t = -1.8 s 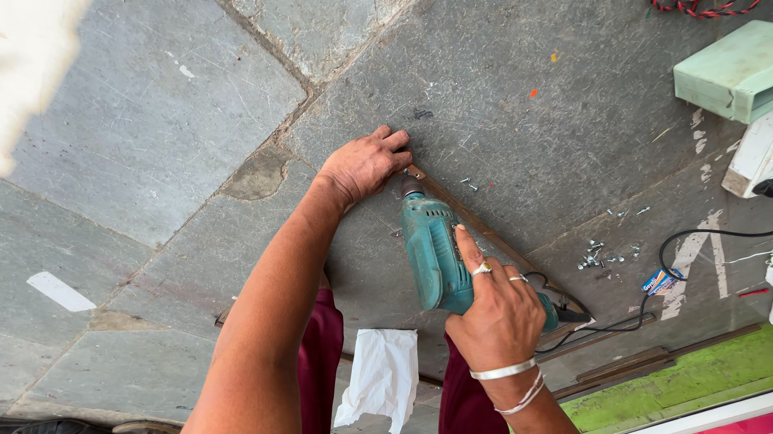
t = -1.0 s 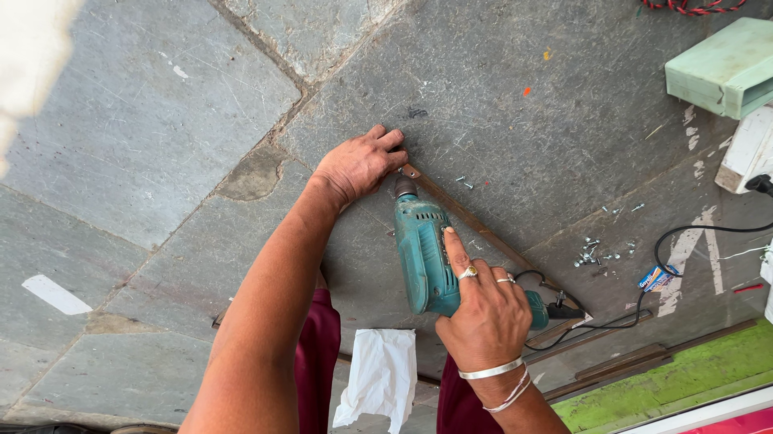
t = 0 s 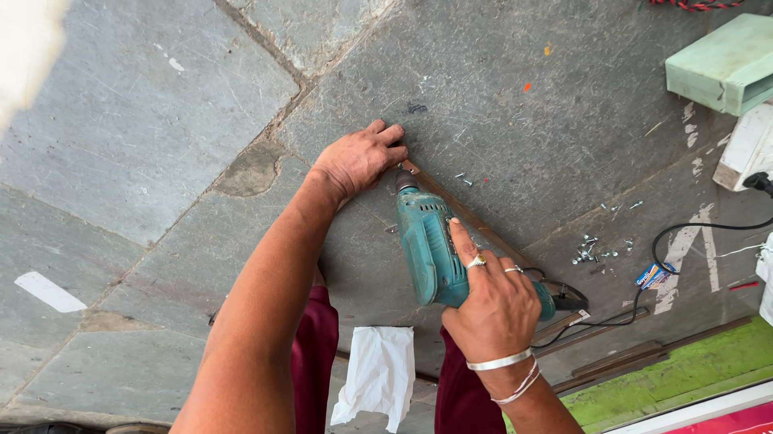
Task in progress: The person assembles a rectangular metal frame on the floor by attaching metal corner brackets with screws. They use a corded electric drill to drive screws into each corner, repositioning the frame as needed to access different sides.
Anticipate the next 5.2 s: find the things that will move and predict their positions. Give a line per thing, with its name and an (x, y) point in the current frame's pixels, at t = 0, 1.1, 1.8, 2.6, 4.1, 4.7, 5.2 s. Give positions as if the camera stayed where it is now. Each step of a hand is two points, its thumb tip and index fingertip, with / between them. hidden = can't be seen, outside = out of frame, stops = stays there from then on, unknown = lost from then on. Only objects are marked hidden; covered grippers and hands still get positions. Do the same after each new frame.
teal corded electric drill: (432, 247) (480, 304) (479, 348) (477, 333) (476, 334) (467, 329) (448, 328)
small silver screw: (467, 182) (467, 182) (467, 182) (467, 182) (402, 235) (395, 241) (396, 235)
left hand: (392, 167)/(397, 159) (388, 160)/(395, 155) (386, 160)/(390, 128) (377, 164)/(366, 147) (388, 221)/(396, 227) (387, 224)/(392, 233) (392, 217)/(395, 226)
right hand: (460, 307)/(459, 219) (510, 365)/(514, 279) (489, 412)/(514, 346) (480, 373)/(505, 319) (488, 376)/(508, 323) (474, 372)/(496, 317) (465, 370)/(475, 315)

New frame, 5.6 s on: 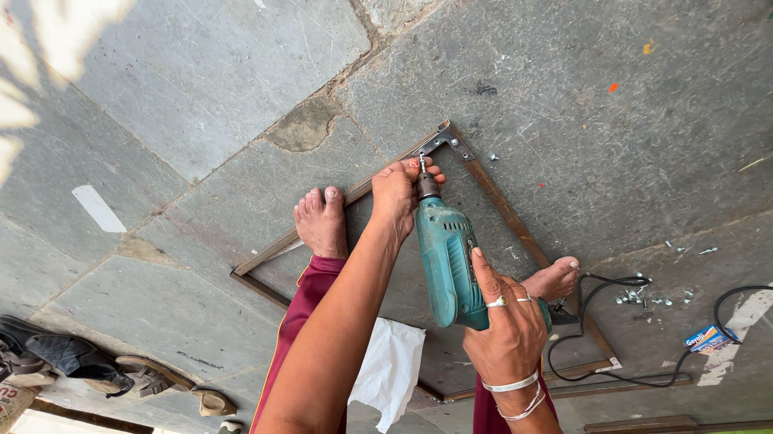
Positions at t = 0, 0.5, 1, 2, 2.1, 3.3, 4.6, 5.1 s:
teal corded electric drill: (453, 263) (452, 258) (434, 258) (430, 237) (430, 235) (529, 337) (488, 279) (485, 264)
small silver screw: (494, 157) (494, 157) (494, 157) (494, 157) (494, 157) (482, 208) (457, 172) (461, 162)
left hand: (417, 159)/(428, 160) (418, 161)/(430, 160) (446, 206)/(432, 227) (440, 182)/(445, 204) (442, 180)/(446, 203) (478, 194)/(479, 201) (451, 165)/(461, 171) (457, 150)/(455, 168)
right hand: (468, 311)/(480, 250) (462, 307)/(480, 244) (456, 310)/(457, 231) (453, 283)/(453, 207) (455, 282)/(456, 207) (520, 387)/(568, 337) (492, 328)/(520, 267) (494, 315)/(521, 251)

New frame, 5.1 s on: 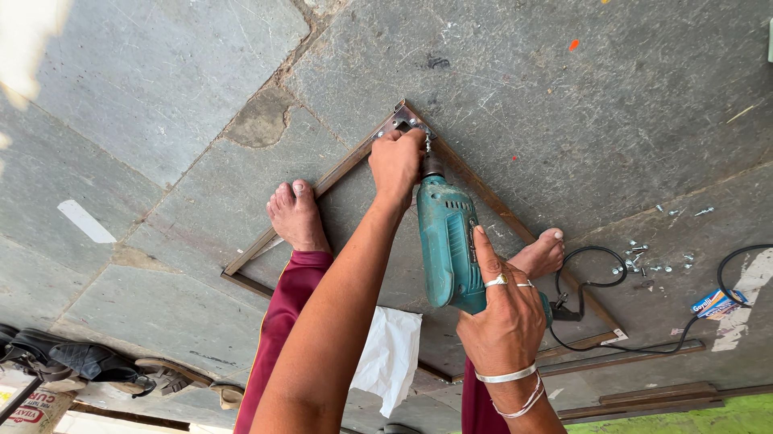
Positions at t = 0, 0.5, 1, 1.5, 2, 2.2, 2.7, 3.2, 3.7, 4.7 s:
teal corded electric drill: (451, 245) (446, 242) (441, 239) (443, 234) (443, 232) (439, 229) (441, 223) (458, 303) (407, 346) (479, 314)
left hand: (423, 128)/(423, 147) (434, 129)/(428, 142) (444, 183)/(426, 202) (466, 187)/(437, 201) (463, 186)/(435, 200) (456, 179)/(438, 197) (458, 174)/(440, 189) (453, 222)/(426, 247) (611, 224)/(625, 209) (413, 174)/(423, 178)
right hand: (465, 295)/(482, 228) (462, 297)/(477, 222) (467, 298)/(471, 213) (463, 294)/(469, 206) (463, 293)/(468, 204) (461, 284)/(465, 199) (466, 276)/(469, 193) (466, 372)/(491, 284) (442, 387)/(445, 342) (484, 363)/(521, 302)

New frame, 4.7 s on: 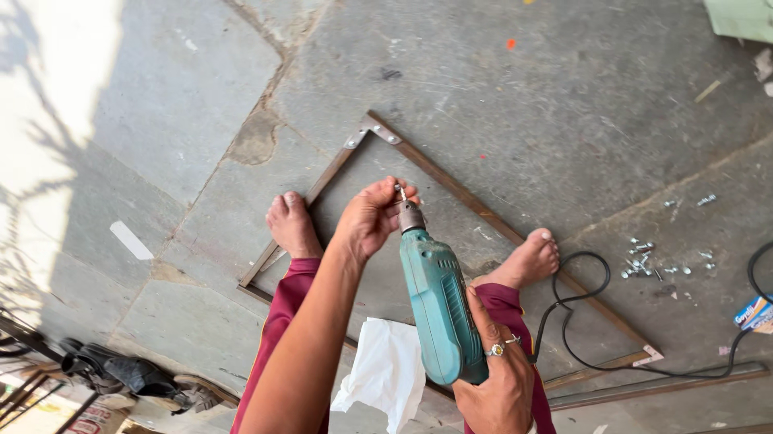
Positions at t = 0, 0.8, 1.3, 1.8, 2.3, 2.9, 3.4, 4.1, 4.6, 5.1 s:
teal corded electric drill: (440, 304) (421, 287) (423, 278) (398, 237) (395, 224) (378, 218) (371, 210) (391, 225) (458, 379) (522, 396)
small silver screw: (397, 188) (378, 181) (368, 174) (382, 144) (381, 139) (366, 132) (366, 132) (366, 132) hidden hidden
left hand: (389, 179)/(399, 183) (372, 172)/(382, 178) (364, 167)/(373, 170) (376, 141)/(393, 143) (375, 142)/(391, 142) (380, 153)/(382, 179) (371, 153)/(386, 161) (390, 170)/(388, 184) (393, 146)/(395, 126) (378, 136)/(376, 126)
right hand: (450, 356)/(476, 288) (413, 336)/(444, 273) (416, 326)/(445, 264) (415, 281)/(410, 214) (413, 272)/(408, 195) (392, 269)/(378, 178) (385, 252)/(370, 168) (410, 274)/(389, 191) (455, 421)/(490, 365) outside/(561, 397)

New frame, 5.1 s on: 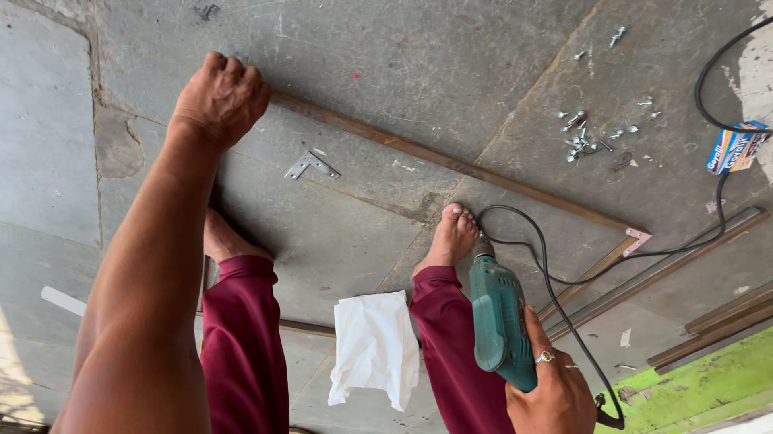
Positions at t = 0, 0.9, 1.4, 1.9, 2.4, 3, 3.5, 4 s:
teal corded electric drill: (500, 319) (432, 330) (357, 231) (334, 237) (330, 249) stops
few small silver screws: hidden hidden hidden hidden hidden (572, 149) (609, 161) (613, 134)
few small silver screws: hidden hidden hidden hidden hidden hidden (531, 154) (547, 136)
left hand: (252, 97)/(248, 88) (410, 311)/(412, 289) (330, 276)/(323, 271) (354, 239)/(331, 234) (549, 140)/(549, 105) (533, 127)/(532, 116) (530, 156)/(524, 152) (544, 142)/(550, 134)
right hand: (512, 376)/(533, 305) (433, 397)/(441, 288) (356, 266)/(350, 215) (496, 186)/(495, 177) (555, 140)/(588, 120) (573, 147)/(584, 144) (620, 160)/(631, 154) (617, 138)/(626, 135)

